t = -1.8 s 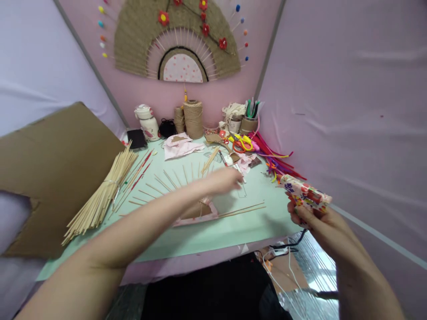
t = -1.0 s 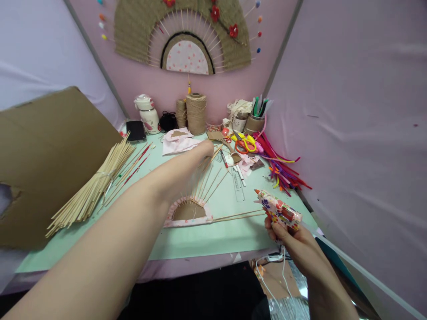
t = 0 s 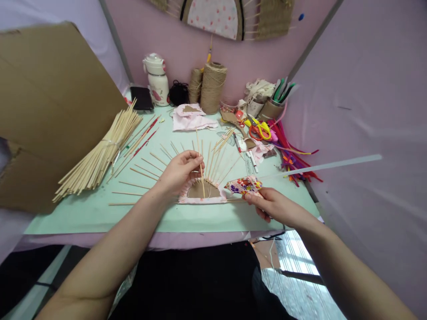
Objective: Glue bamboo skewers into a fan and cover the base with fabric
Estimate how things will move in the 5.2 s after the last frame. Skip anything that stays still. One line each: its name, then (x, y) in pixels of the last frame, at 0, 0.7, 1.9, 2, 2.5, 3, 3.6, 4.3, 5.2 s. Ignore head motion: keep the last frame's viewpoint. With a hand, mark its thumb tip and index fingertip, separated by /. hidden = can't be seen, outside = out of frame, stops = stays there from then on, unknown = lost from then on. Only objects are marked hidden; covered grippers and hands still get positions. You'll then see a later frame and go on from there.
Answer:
floral hot glue gun: (244, 186) (235, 180) (233, 180) (233, 180) (234, 179) (235, 179) (284, 172) hidden (272, 173)
bamboo skewer: (202, 169) (192, 161) (190, 159) (190, 159) (190, 160) (190, 158) (194, 162) hidden (230, 181)
left hand: (167, 156)/(160, 158) (159, 154)/(153, 157) (157, 154)/(152, 156) (157, 154)/(152, 156) (157, 154)/(153, 157) (158, 154)/(153, 157) (159, 155)/(154, 157) (203, 168)/(204, 171) (169, 183)/(173, 186)
right hand: (202, 193)/(221, 213) (195, 189)/(212, 204) (193, 190)/(214, 207) (193, 190)/(213, 206) (196, 189)/(215, 204) (196, 189)/(215, 202) (239, 181)/(242, 179) (207, 169)/(200, 158) (191, 181)/(195, 172)

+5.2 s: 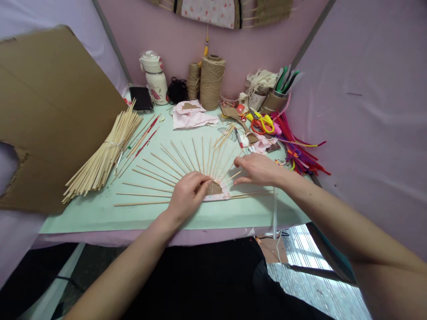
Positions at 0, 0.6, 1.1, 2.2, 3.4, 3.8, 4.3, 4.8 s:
bamboo skewer: (233, 176) (229, 175) (228, 174) (229, 176) (240, 171) stops
left hand: (169, 180)/(174, 183) (168, 183)/(171, 186) (167, 182)/(170, 185) (168, 183)/(170, 187) (169, 173)/(170, 179) (170, 171)/(172, 176) (173, 172)/(173, 178) (174, 172)/(174, 179)
right hand: (193, 177)/(197, 168) (199, 170)/(194, 177) (197, 168)/(194, 175) (198, 168)/(192, 176) (205, 177)/(202, 178) (204, 184)/(202, 186) (191, 191)/(186, 188) (186, 191)/(180, 187)

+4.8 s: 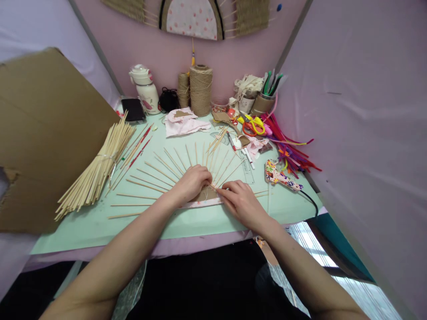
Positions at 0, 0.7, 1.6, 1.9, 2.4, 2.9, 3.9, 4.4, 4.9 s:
right hand: (181, 196)/(175, 191) (180, 195)/(175, 192) (189, 184)/(183, 182) (186, 191)/(178, 188) (181, 193)/(176, 191) stops

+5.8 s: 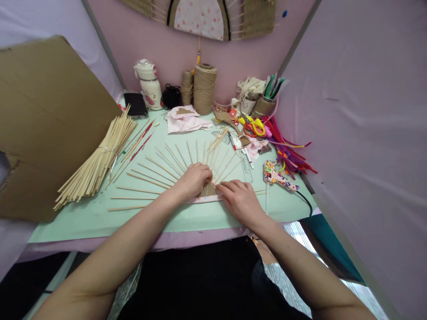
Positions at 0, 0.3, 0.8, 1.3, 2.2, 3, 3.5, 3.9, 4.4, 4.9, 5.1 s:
left hand: (168, 177)/(169, 183) (167, 177)/(169, 183) (167, 177)/(169, 182) (168, 177)/(169, 181) (166, 177)/(171, 181) (167, 178)/(170, 184) (164, 174)/(169, 177) (162, 167)/(167, 171) (157, 158)/(163, 161) (162, 162)/(165, 166) (163, 164)/(165, 167)
right hand: (182, 193)/(175, 187) (182, 193)/(176, 187) (181, 193)/(175, 186) (183, 192)/(175, 187) (183, 191)/(178, 184) (182, 191)/(178, 185) (182, 191)/(177, 185) (182, 191)/(177, 185) (183, 190)/(177, 185) (190, 191)/(182, 185) (194, 191)/(187, 185)

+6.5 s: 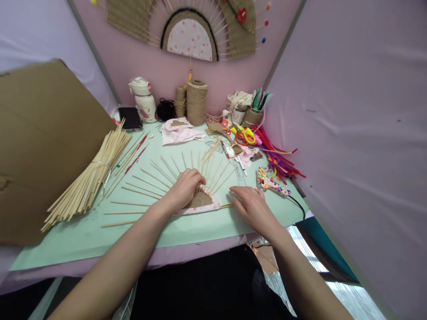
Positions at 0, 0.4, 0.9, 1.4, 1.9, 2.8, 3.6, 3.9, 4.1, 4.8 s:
floral hot glue gun: (270, 183) (270, 183) (270, 183) (270, 183) (270, 183) (270, 183) (271, 184) (273, 183) (274, 187) (229, 198)
bamboo skewer: hidden hidden hidden hidden (215, 145) (190, 198) (183, 191) (183, 188) (183, 188) (182, 184)
left hand: (159, 181)/(165, 184) (158, 184)/(163, 187) (158, 185)/(161, 187) (157, 184)/(160, 187) (149, 181)/(156, 181) (161, 178)/(154, 187) (152, 166)/(147, 173) stops
right hand: (193, 195)/(188, 189) (191, 187)/(185, 180) (177, 141)/(176, 144) (174, 144)/(175, 146) (178, 134)/(178, 137) (157, 175)/(155, 178) (236, 188)/(232, 176) (235, 189)/(232, 176) (230, 193)/(228, 189) (193, 202)/(212, 216)

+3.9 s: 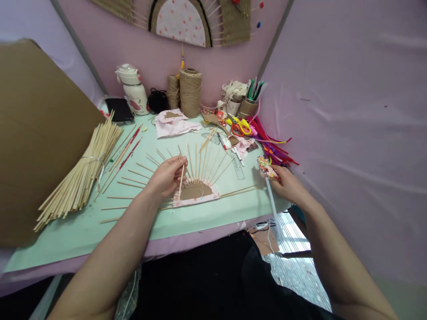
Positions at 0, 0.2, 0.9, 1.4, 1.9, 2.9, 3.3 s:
floral hot glue gun: (266, 169) (268, 172) (227, 184) (218, 181) stops
bamboo skewer: (182, 178) (182, 178) (181, 174) (179, 169) (179, 169) (179, 169) hidden
right hand: (231, 177)/(227, 165) (226, 181)/(224, 177) (192, 190)/(210, 203) (186, 187)/(203, 198) (185, 188)/(198, 199) (187, 186)/(200, 200) (187, 186)/(201, 199)

